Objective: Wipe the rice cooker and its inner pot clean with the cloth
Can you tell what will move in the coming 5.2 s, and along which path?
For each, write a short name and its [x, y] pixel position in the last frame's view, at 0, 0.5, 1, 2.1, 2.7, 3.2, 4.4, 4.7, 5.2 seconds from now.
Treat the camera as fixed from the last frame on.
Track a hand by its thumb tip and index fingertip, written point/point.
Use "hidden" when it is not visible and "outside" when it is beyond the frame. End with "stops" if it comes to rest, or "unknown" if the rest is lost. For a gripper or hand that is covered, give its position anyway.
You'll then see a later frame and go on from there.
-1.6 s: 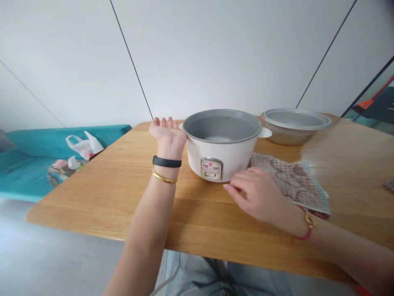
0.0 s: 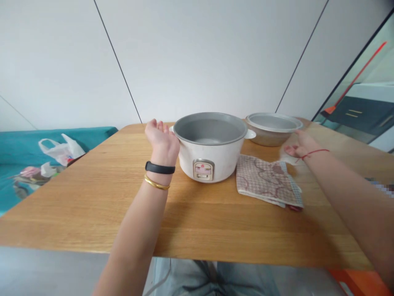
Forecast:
white rice cooker: [209, 150] [209, 150] [209, 150] [214, 153] [245, 132] [278, 121] [283, 118] stops
metal inner pot: [273, 128] [278, 102] [210, 113] [212, 126] [252, 108] [286, 100] stops
checkered cloth: [268, 181] [268, 181] [268, 181] [268, 181] [268, 181] [268, 181] [287, 156] [290, 152] [294, 152]
left hand: [154, 120]/[155, 115] [164, 115]/[158, 112] [186, 113]/[180, 101] [207, 146]/[185, 128] [211, 137]/[213, 141] [192, 177]/[190, 166] [189, 176]/[187, 163] [190, 176]/[187, 163] [164, 162]/[162, 159]

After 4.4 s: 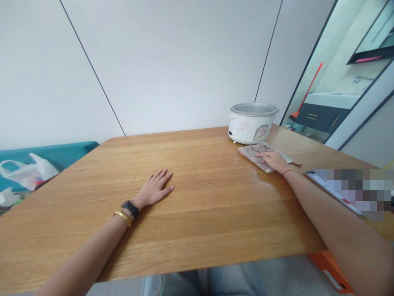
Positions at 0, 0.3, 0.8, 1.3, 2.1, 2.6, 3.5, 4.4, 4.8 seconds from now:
left hand: [174, 187]/[172, 174] [174, 186]/[172, 174] [148, 175]/[146, 172] [149, 179]/[147, 174] stops

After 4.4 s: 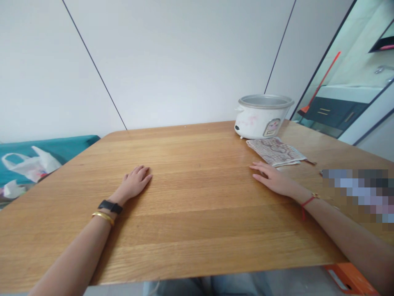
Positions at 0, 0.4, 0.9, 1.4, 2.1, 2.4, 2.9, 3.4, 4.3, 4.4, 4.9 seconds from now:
left hand: [150, 174]/[148, 169] [150, 174]/[148, 169] [151, 174]/[146, 163] [152, 175]/[149, 168] [159, 179]/[164, 168] [159, 178]/[166, 169] [155, 174]/[160, 171] [153, 174]/[153, 169] stops
right hand: [253, 175]/[248, 169] [254, 175]/[248, 169] [254, 176]/[248, 169] [253, 176]/[248, 169] [253, 175]/[249, 169] [253, 175]/[250, 169] [246, 163]/[249, 161] [252, 161]/[253, 157] unknown

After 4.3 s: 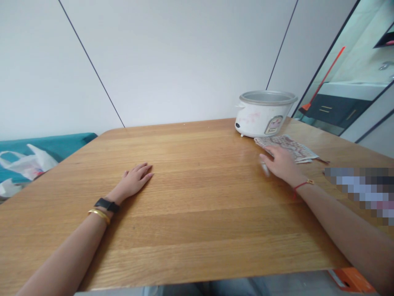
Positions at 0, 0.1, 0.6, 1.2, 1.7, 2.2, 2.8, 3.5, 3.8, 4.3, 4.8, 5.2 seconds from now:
left hand: [152, 172]/[151, 167] [151, 172]/[151, 167] [151, 172]/[151, 167] [151, 172]/[142, 156] [150, 171]/[142, 158] [150, 171]/[146, 161] [151, 172]/[150, 166] [151, 172]/[149, 164] [152, 172]/[148, 163] [152, 172]/[144, 158] [152, 172]/[150, 165] [152, 172]/[145, 159]

